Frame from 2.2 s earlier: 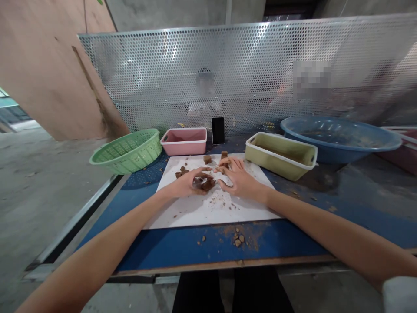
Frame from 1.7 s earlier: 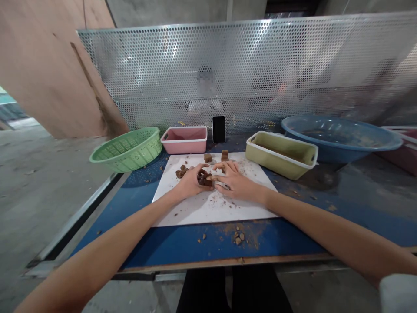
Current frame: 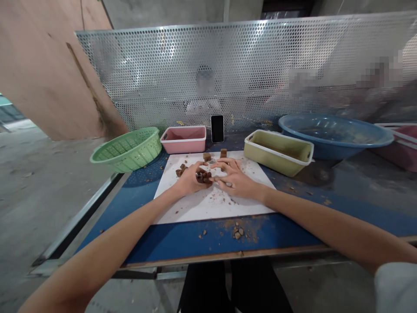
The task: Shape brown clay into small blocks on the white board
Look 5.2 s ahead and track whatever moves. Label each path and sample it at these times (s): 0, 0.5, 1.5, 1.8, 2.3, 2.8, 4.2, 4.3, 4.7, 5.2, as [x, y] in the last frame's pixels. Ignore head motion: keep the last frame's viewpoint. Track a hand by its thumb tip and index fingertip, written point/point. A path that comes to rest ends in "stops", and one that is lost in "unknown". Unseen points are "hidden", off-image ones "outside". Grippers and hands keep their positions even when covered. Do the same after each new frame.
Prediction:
left hand: [211, 185]/[209, 166] [211, 185]/[208, 166] [205, 186]/[207, 165] [206, 185]/[207, 166] [206, 187]/[208, 167] [199, 179]/[205, 170] [194, 177]/[201, 177] [194, 178]/[201, 181] stops
right hand: [217, 182]/[213, 185] [217, 182]/[209, 182] [215, 183]/[217, 184] [213, 184]/[215, 186] [217, 182]/[214, 186] [211, 184]/[214, 176] [208, 180]/[211, 177] stops

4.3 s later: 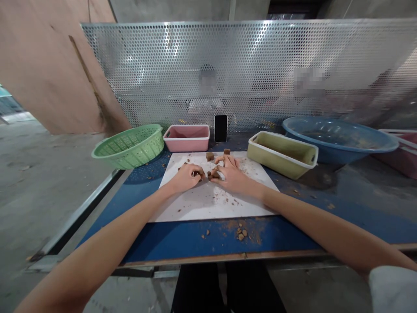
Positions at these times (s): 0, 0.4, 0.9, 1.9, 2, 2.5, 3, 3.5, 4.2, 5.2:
left hand: [198, 177]/[204, 180] [198, 177]/[207, 180] [197, 178]/[207, 180] [197, 179]/[208, 181] [197, 178]/[208, 180] [197, 176]/[212, 179] [197, 176]/[212, 179] [195, 177]/[210, 180] [192, 169]/[204, 167] [193, 169]/[190, 166]
right hand: [211, 179]/[214, 176] [210, 179]/[213, 178] [210, 180]/[214, 176] [216, 175]/[210, 176] [216, 177]/[210, 174] [217, 180]/[217, 184] [218, 179]/[216, 183] [217, 182]/[216, 185] [220, 175]/[220, 177] [221, 175]/[220, 177]

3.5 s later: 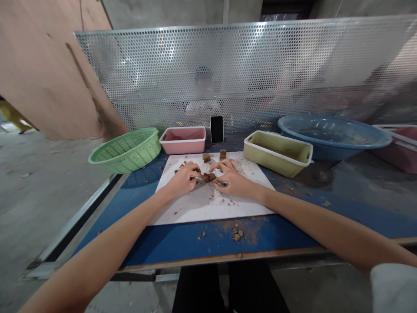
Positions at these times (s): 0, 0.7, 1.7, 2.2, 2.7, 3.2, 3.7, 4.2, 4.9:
small brown clay piece: hidden hidden [183, 166] [182, 164] [183, 166] [185, 167] [185, 168] [186, 169] [188, 173]
left hand: [191, 179]/[206, 181] [188, 171]/[199, 169] [189, 171]/[187, 168] [189, 172]/[186, 165] [188, 167]/[184, 162] [186, 165]/[187, 165] [188, 165]/[187, 168] [214, 173]/[210, 166] [191, 164]/[197, 157]
right hand: [213, 183]/[212, 187] [215, 176]/[215, 178] [216, 176]/[215, 178] [216, 177]/[215, 179] [216, 176]/[215, 178] [216, 177]/[215, 178] [216, 176]/[212, 175] [210, 182]/[207, 168] [215, 179]/[217, 181]

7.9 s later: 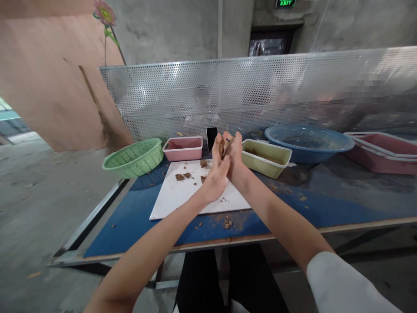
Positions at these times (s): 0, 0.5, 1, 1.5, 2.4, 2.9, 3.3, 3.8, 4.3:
left hand: [227, 154]/[220, 131] [213, 163]/[207, 148] [214, 170]/[213, 158] [211, 168]/[211, 160] [210, 168]/[208, 161] [211, 165]/[207, 162] [211, 165]/[209, 161] [210, 164]/[208, 161] [185, 155]/[187, 157]
right hand: [237, 130]/[224, 130] [208, 168]/[208, 158] [208, 175]/[209, 170] [210, 172]/[213, 172] [210, 171]/[210, 170] [210, 171]/[210, 169] [212, 170]/[208, 167] [212, 169]/[210, 168] [214, 165]/[213, 165]

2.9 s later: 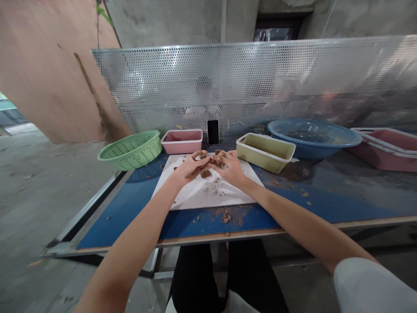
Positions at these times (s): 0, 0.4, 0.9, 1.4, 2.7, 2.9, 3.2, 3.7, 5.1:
left hand: [210, 158]/[205, 154] [210, 157]/[208, 154] [209, 156]/[207, 154] [182, 147]/[185, 149] [214, 158]/[215, 161] [213, 157]/[214, 161] stops

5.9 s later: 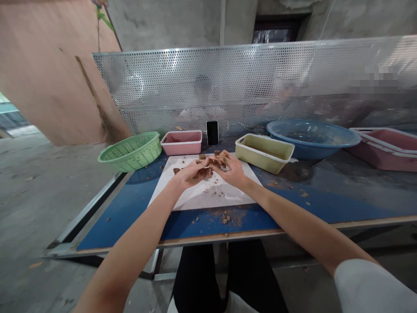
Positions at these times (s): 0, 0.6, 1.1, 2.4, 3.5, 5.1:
large brown clay lump: [205, 175] [205, 175] [205, 175] [205, 175] [203, 169] [200, 168]
left hand: [211, 159]/[212, 162] [205, 150]/[208, 155] [181, 152]/[184, 151] [184, 152]/[185, 153] [197, 168]/[201, 162] [207, 172]/[204, 171]
right hand: [211, 165]/[209, 159] [211, 164]/[211, 159] [210, 173]/[209, 171] [209, 175]/[208, 169] [203, 173]/[205, 165] [241, 139]/[248, 148]

